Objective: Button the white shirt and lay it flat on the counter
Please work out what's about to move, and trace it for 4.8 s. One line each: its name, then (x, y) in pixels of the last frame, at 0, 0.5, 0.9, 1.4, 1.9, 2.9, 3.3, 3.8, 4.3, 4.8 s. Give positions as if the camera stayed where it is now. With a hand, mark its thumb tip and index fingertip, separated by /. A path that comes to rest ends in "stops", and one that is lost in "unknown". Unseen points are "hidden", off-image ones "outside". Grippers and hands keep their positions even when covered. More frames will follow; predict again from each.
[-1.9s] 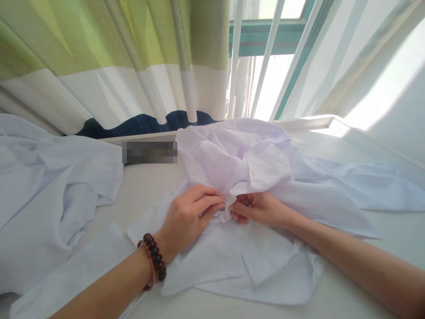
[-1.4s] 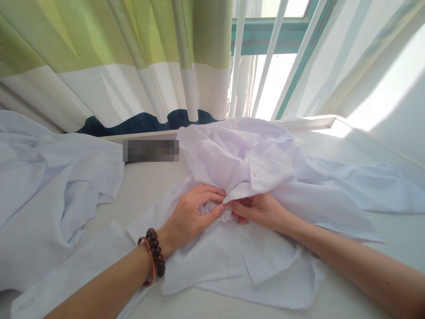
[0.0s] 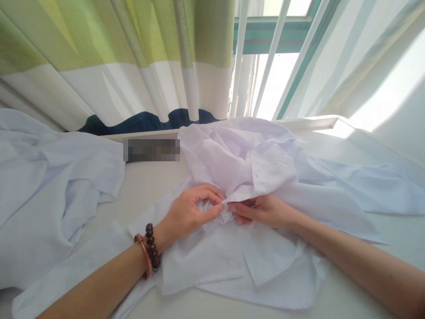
white button-up shirt: (250, 205) (250, 205) (250, 205) (248, 204) (245, 202) (243, 204) (244, 204) (245, 204) (245, 203) (238, 205)
left hand: (223, 207)/(222, 211) (223, 208)/(220, 208) (214, 189)/(209, 199) (209, 179)/(196, 201) (182, 165)/(189, 160) (213, 195)/(209, 171) (210, 185)/(211, 171) (189, 174)/(185, 188) (199, 189)/(201, 173) (202, 184)/(196, 194)
right hand: (229, 207)/(239, 221) (229, 210)/(235, 218) (262, 171)/(243, 197) (241, 195)/(245, 202) (251, 186)/(238, 203) (231, 228)/(243, 257) (236, 188)/(260, 199) (245, 189)/(259, 196) (250, 200)/(263, 203) (239, 208)/(242, 218)

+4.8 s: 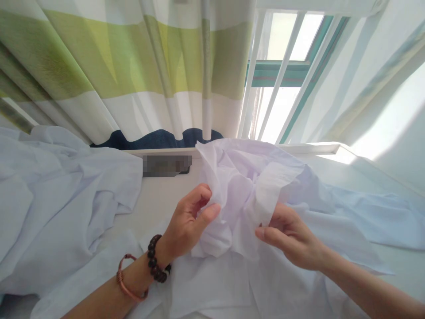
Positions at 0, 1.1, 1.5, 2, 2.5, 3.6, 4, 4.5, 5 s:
left hand: (220, 204)/(213, 212) (236, 222)/(231, 220) (230, 223)/(237, 217) (233, 224)/(238, 217) (232, 222)/(234, 222) (237, 221)/(234, 223) (235, 222)/(238, 220) (235, 222)/(237, 220) (236, 222)/(235, 224)
right hand: (253, 229)/(256, 238) (240, 225)/(246, 233) (237, 226)/(243, 233) (241, 225)/(248, 232) (242, 223)/(244, 231) (245, 225)/(251, 235) (241, 220)/(256, 242) (239, 227)/(250, 242) (240, 226)/(244, 239)

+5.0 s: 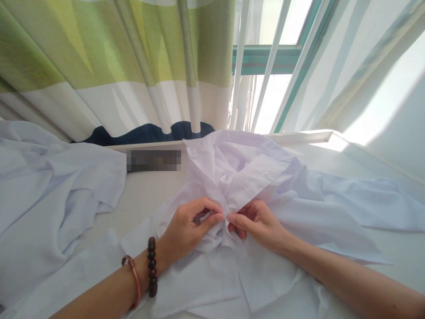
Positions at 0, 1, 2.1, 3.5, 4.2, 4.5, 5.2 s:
left hand: (222, 216)/(221, 217) (220, 215)/(224, 213) (222, 216)/(219, 218) (214, 215)/(214, 216) (213, 216)/(218, 218) (217, 218)/(219, 219) (219, 219)/(219, 217)
right hand: (225, 219)/(231, 233) (230, 221)/(227, 229) (226, 220)/(232, 238) (226, 216)/(238, 237) stops

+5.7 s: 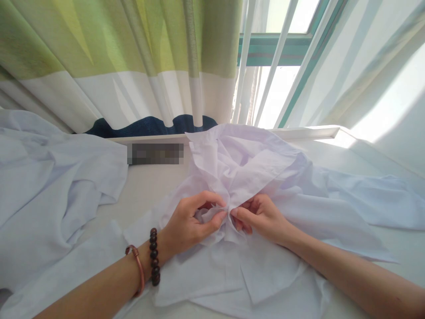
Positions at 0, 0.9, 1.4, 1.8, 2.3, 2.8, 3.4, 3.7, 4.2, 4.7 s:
left hand: (222, 213)/(223, 209) (222, 209)/(223, 209) (224, 212)/(227, 211) (220, 212)/(225, 214) (219, 214)/(225, 216) (220, 212)/(222, 215) (219, 214)/(221, 218) stops
right hand: (228, 212)/(239, 231) (228, 212)/(244, 231) (229, 214)/(245, 225) (227, 217)/(239, 228) (226, 219)/(233, 229) (230, 219)/(233, 227) (230, 220)/(233, 226) (230, 220)/(232, 227) (229, 222)/(232, 230) (228, 218)/(239, 234)

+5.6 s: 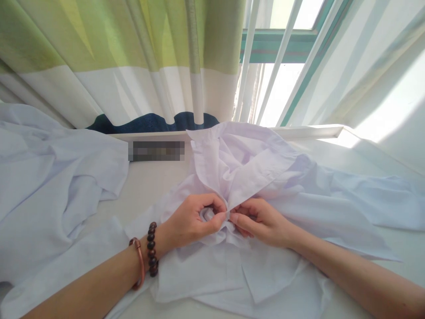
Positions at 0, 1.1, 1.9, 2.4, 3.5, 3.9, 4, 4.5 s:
white button-up shirt: (250, 212) (251, 218) (268, 216) (258, 218) (253, 219) stops
left hand: (222, 215)/(224, 218) (204, 177)/(198, 186) (208, 153)/(211, 154) (239, 184)/(237, 194) (250, 212)/(238, 195) (245, 202)/(238, 197) (243, 200)/(238, 199) (240, 196)/(232, 192)
right hand: (229, 218)/(241, 232) (250, 173)/(263, 191) (274, 155)/(288, 168) (248, 180)/(253, 187) (245, 185)/(260, 208) (242, 189)/(259, 207) (242, 189)/(258, 207) (247, 197)/(254, 201)

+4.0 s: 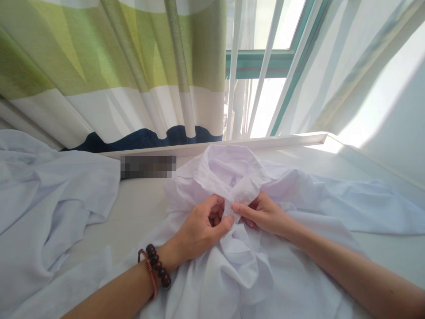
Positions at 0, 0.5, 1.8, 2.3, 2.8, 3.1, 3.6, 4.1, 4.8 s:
left hand: (235, 217)/(230, 215) (231, 212)/(223, 208) (229, 209)/(223, 215) (229, 210)/(224, 215) (230, 210)/(225, 215) (230, 210)/(224, 215) (230, 210)/(225, 215) (230, 213)/(223, 218) (230, 214)/(223, 218)
right hand: (232, 205)/(250, 222) (237, 213)/(246, 216) (230, 213)/(241, 218) (231, 209)/(235, 214) (241, 212)/(244, 222) (235, 212)/(239, 217) (234, 216)/(243, 221) (233, 213)/(247, 223) (234, 217)/(247, 224)

